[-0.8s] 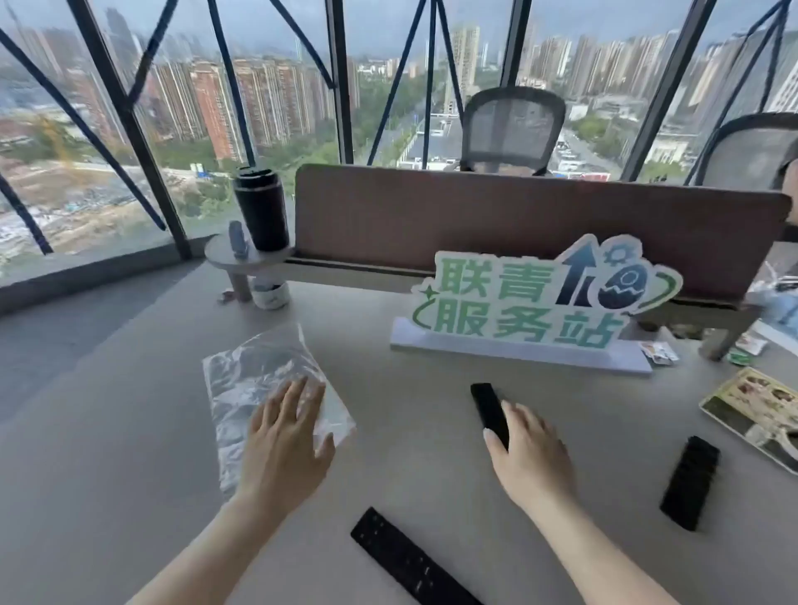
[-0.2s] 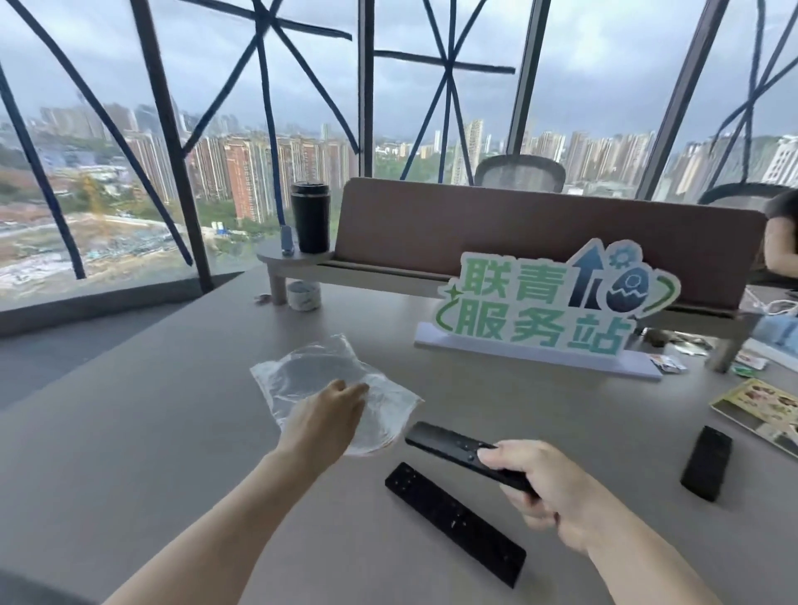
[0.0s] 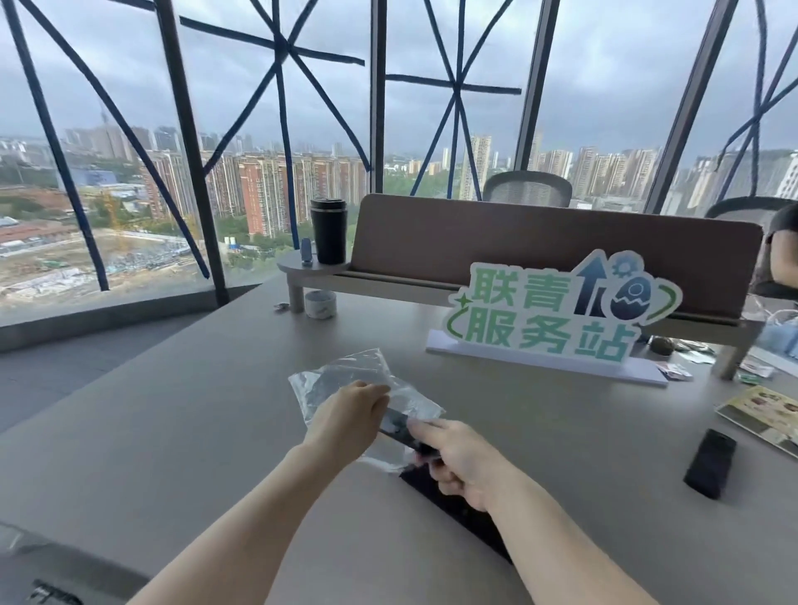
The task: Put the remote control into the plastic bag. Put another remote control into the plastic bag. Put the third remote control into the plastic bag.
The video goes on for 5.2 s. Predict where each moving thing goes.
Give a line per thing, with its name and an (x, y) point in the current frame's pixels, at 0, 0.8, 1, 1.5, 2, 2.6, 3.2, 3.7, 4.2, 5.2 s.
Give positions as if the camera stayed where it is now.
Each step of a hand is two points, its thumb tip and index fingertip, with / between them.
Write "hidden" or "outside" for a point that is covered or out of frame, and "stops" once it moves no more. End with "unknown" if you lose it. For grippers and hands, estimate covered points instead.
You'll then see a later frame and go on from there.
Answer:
clear plastic zip bag: (359, 405) (355, 425) (361, 430) (410, 430) (465, 445) (451, 464) (479, 453) (536, 476) (604, 497) (623, 503)
slim black remote control: (407, 430) hidden hidden hidden hidden hidden hidden (565, 536) (620, 562) (634, 604)
long black remote control: (459, 511) (444, 496) (380, 451) hidden hidden hidden hidden (462, 501) (507, 522) (505, 513)
short black remote control: (711, 463) (711, 463) (711, 463) (718, 464) (685, 457) (494, 474) (507, 503) (524, 540) (575, 566) (572, 573)
left hand: (381, 395)/(386, 398) (404, 418)/(399, 424) (401, 412)/(400, 423) (485, 398)/(485, 398) (545, 407)/(546, 403) (513, 437)/(515, 438) (415, 426)/(425, 431) (460, 336)/(466, 310) (487, 336)/(487, 341) (558, 334)/(568, 344)
right hand: (407, 427)/(412, 443) (467, 506)/(488, 540) (435, 454)/(430, 477) (720, 466)/(744, 492) (691, 469)/(687, 481) (553, 466)/(556, 463) (570, 425)/(551, 412) (632, 318)/(624, 324) (709, 322)/(710, 357) (574, 328)/(579, 347)

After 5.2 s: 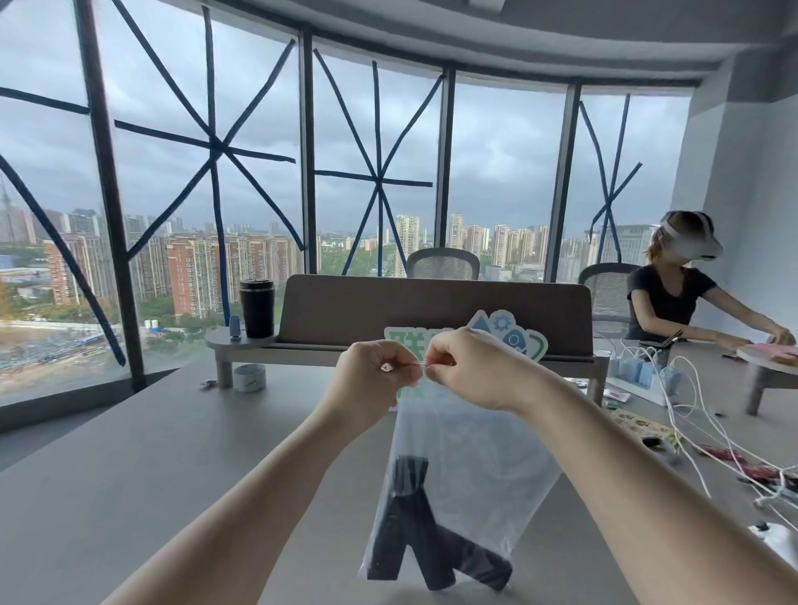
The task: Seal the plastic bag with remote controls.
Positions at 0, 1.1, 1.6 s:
clear plastic zip bag: (455, 480) (376, 451) (300, 383)
slim black remote control: (471, 558) (385, 547) (320, 442)
long black remote control: (394, 520) (310, 485) (258, 415)
short black remote control: (425, 539) (341, 513) (280, 425)
left hand: (416, 371)/(419, 376) (309, 339)/(315, 340) (232, 320)/(242, 313)
right hand: (424, 365)/(430, 378) (468, 357)/(482, 379) (355, 298)/(350, 311)

